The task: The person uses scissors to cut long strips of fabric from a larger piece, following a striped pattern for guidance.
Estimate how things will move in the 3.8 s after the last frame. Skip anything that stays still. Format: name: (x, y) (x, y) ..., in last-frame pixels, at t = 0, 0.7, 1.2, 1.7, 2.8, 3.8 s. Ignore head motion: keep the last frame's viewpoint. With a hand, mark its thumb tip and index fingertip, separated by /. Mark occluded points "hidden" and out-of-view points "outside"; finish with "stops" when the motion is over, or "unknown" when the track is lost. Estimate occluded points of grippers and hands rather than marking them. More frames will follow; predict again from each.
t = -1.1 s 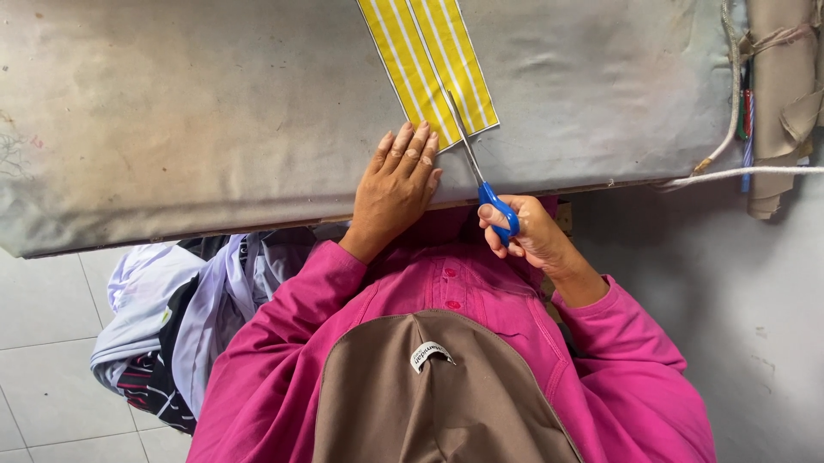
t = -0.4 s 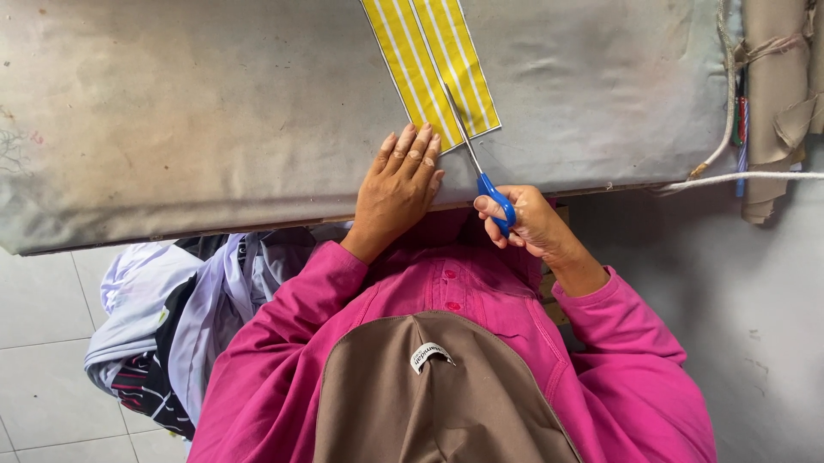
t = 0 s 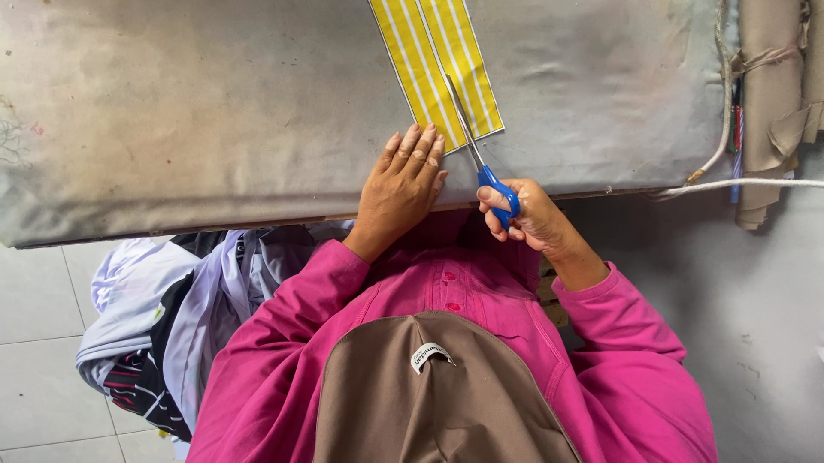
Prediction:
blue-handled scissors: (482, 165) (474, 151) (470, 141) (466, 127) (661, 31) (661, 31)
yellow and white striped fabric strip: (438, 71) (438, 71) (438, 71) (438, 71) outside outside
left hand: (446, 169)/(443, 136) (445, 169)/(443, 135) (445, 168)/(443, 136) (445, 169)/(443, 136) (449, 148)/(446, 152) (457, 146)/(451, 148)
right hand: (481, 190)/(483, 209) (472, 177)/(478, 197) (469, 164)/(473, 185) (464, 149)/(470, 173) (494, 128)/(492, 123) (502, 127)/(499, 127)

